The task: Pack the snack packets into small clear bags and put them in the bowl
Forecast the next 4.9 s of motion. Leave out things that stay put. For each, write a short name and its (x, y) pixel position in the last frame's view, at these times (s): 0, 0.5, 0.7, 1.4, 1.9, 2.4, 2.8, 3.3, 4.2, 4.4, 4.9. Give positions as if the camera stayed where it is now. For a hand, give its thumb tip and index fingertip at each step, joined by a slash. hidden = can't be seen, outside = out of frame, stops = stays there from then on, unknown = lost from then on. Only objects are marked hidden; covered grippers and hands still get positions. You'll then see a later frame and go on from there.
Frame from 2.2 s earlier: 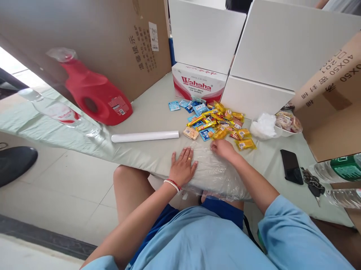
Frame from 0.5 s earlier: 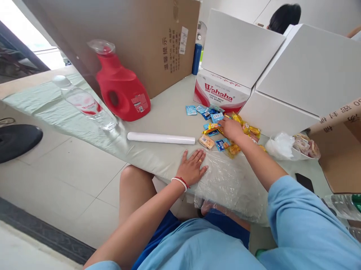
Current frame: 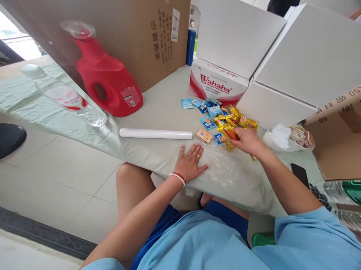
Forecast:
clear plastic bag: (230, 174) (230, 174) (230, 174) (230, 174) (230, 174) (230, 174) (235, 178) (241, 180) (230, 182) stops
pair of yellow snack bars: (228, 132) (222, 164) (222, 164) (228, 166) (224, 172) stops
yellow snack bar: hidden hidden hidden hidden hidden hidden hidden hidden (226, 117) (243, 128) (219, 164)
left hand: (209, 165)/(205, 148) (207, 165)/(205, 148) (206, 163)/(205, 148) (206, 182)/(205, 152) (205, 183)/(205, 152) (202, 182)/(204, 150) (198, 176)/(202, 148) (217, 164)/(218, 161) (216, 166)/(215, 155) stops
right hand: (229, 140)/(233, 138) (222, 172)/(223, 157) (224, 171)/(222, 159) (232, 173)/(230, 165) (228, 179)/(225, 167) (236, 224)/(226, 209) (209, 192)/(201, 180) unknown

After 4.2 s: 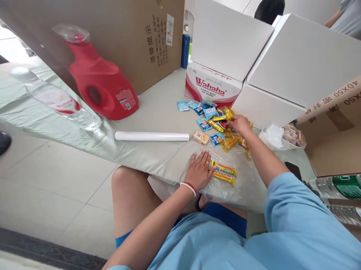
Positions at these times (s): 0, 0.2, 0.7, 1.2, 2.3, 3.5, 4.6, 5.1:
clear plastic bag: (228, 178) (228, 178) (228, 178) (228, 178) (231, 171) (230, 166) (222, 169) (232, 169)
yellow snack bar: (222, 117) (239, 127) (217, 164) (219, 167) (227, 168) (227, 168) (221, 167) (229, 167)
left hand: (214, 165)/(212, 154) (214, 165)/(212, 154) (213, 164)/(212, 155) (213, 165)/(212, 154) (213, 177)/(209, 171) (200, 164)/(203, 155) (201, 162)/(203, 162) (226, 179)/(229, 172)
right hand: (230, 121)/(231, 121) (236, 136)/(238, 136) (220, 172)/(219, 168) (223, 177)/(218, 166) (240, 169)/(238, 170) (239, 157)/(237, 154) (226, 179)/(217, 175) (240, 176)/(234, 172)

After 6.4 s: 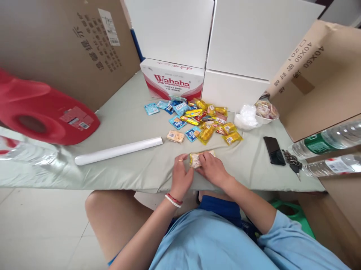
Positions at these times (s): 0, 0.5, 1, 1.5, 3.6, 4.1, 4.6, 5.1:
clear plastic bag: (200, 159) (213, 148) (233, 150) (279, 96) (265, 99) stops
pair of yellow snack bars: (200, 160) (210, 149) (227, 153) (277, 98) (265, 99) stops
yellow snack bar: (200, 157) (207, 148) (220, 154) (274, 98) hidden hidden hidden hidden
clear plastic bag: hidden hidden hidden hidden (248, 125) (211, 166) (186, 171) (192, 171)
wad of crumpled plastic bags: (246, 117) (246, 117) (246, 117) (246, 117) (249, 125) (219, 153) (249, 125) (246, 127)
left hand: (192, 169)/(191, 156) (203, 156)/(199, 148) (229, 157)/(224, 153) (190, 168)/(192, 162) (188, 169)/(193, 165) (202, 170)/(198, 161) (190, 167)/(188, 170) (193, 169)/(192, 171)
right hand: (199, 168)/(199, 161) (214, 157)/(211, 149) (225, 155)/(223, 152) (278, 92)/(278, 97) (257, 128)/(259, 127) (227, 151)/(227, 152) (255, 130)/(256, 130) (213, 157)/(210, 154)

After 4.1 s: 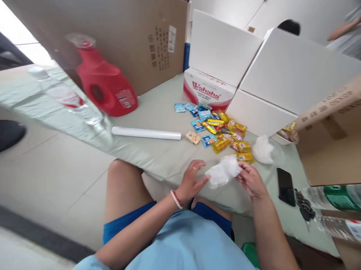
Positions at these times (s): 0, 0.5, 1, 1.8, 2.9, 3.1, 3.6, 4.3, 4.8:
clear plastic bag: (217, 175) (191, 172) (200, 173) (207, 177) (210, 178) (203, 175) (209, 175) (216, 166) (218, 171)
wad of crumpled plastic bags: (230, 166) (265, 150) stops
left hand: (208, 176)/(206, 166) (197, 169)/(194, 172) (202, 171)/(199, 174) (196, 170)/(194, 174) (196, 168)/(196, 168) (194, 166)/(193, 167) (195, 172)/(195, 167) (192, 170)/(191, 156) (205, 158)/(205, 158)
right hand: (238, 167)/(236, 168) (270, 156)/(270, 157) (222, 168)/(219, 164) (217, 174)/(219, 173) (225, 171)/(225, 174) (230, 171)/(229, 173) (218, 170)/(218, 171) (231, 171)/(231, 172) (240, 177)/(240, 179)

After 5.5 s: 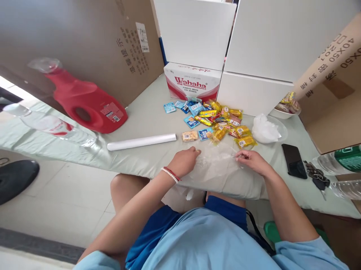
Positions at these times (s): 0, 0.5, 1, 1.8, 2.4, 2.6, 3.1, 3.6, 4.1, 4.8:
clear plastic bag: (217, 161) (226, 155) (222, 158) (202, 175) stops
bunch of yellow snack bars: (206, 117) (206, 117) (206, 117) (206, 117) (201, 118) (198, 118) (203, 127) (228, 155) (206, 161) (216, 160)
left hand: (194, 161)/(198, 160) (201, 173)/(200, 162) (211, 156)/(212, 153) (203, 162)/(202, 150) (203, 162)/(201, 150) unknown
right hand: (237, 158)/(237, 157) (207, 166)/(204, 156) (193, 184)/(188, 173) (224, 121)/(220, 120) (204, 122)/(205, 116) (203, 122)/(203, 118) (203, 139)/(205, 133) (227, 163)/(227, 152) (214, 165)/(211, 159) (222, 167)/(218, 157)

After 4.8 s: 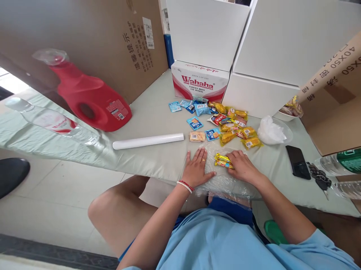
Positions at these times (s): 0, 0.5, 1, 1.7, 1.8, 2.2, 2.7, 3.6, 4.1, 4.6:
clear plastic bag: (222, 178) (222, 178) (222, 178) (222, 178) (222, 178) (222, 178) (222, 178) (230, 161) (234, 158) (233, 158)
bunch of yellow snack bars: (223, 160) (225, 156) (235, 155) (216, 162) (217, 163) (216, 162) (221, 163) (221, 163) (224, 164) (224, 164)
left hand: (215, 173)/(208, 151) (211, 163)/(208, 151) (214, 166)/(208, 151) (206, 163)/(206, 151) (207, 163)/(206, 151) (203, 167)/(205, 156) (179, 185)/(199, 176) (196, 151)/(193, 155) (211, 159)/(217, 156) (215, 159)/(217, 152)
right hand: (230, 168)/(226, 157) (231, 163)/(229, 154) (240, 161)/(240, 153) (219, 170)/(219, 155) (218, 170)/(219, 155) (217, 172)/(217, 155) (246, 189)/(236, 179) (246, 163)/(245, 163) (226, 146)/(219, 142) (221, 145)/(221, 147)

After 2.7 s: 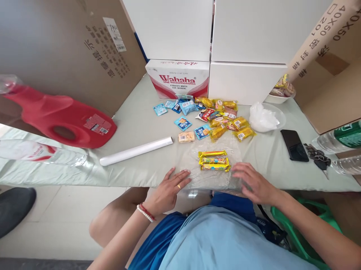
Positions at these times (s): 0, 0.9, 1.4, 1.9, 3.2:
clear plastic bag: (210, 165) (214, 160) (218, 160) (218, 159) (217, 162)
left hand: (173, 190)/(193, 179) (186, 153)/(184, 157) (202, 159)/(208, 154) (206, 158)/(208, 151) (194, 163)/(196, 162)
right hand: (241, 184)/(229, 175) (239, 156)/(239, 156) (216, 143)/(209, 139) (210, 143)/(212, 144) (209, 174)/(201, 165)

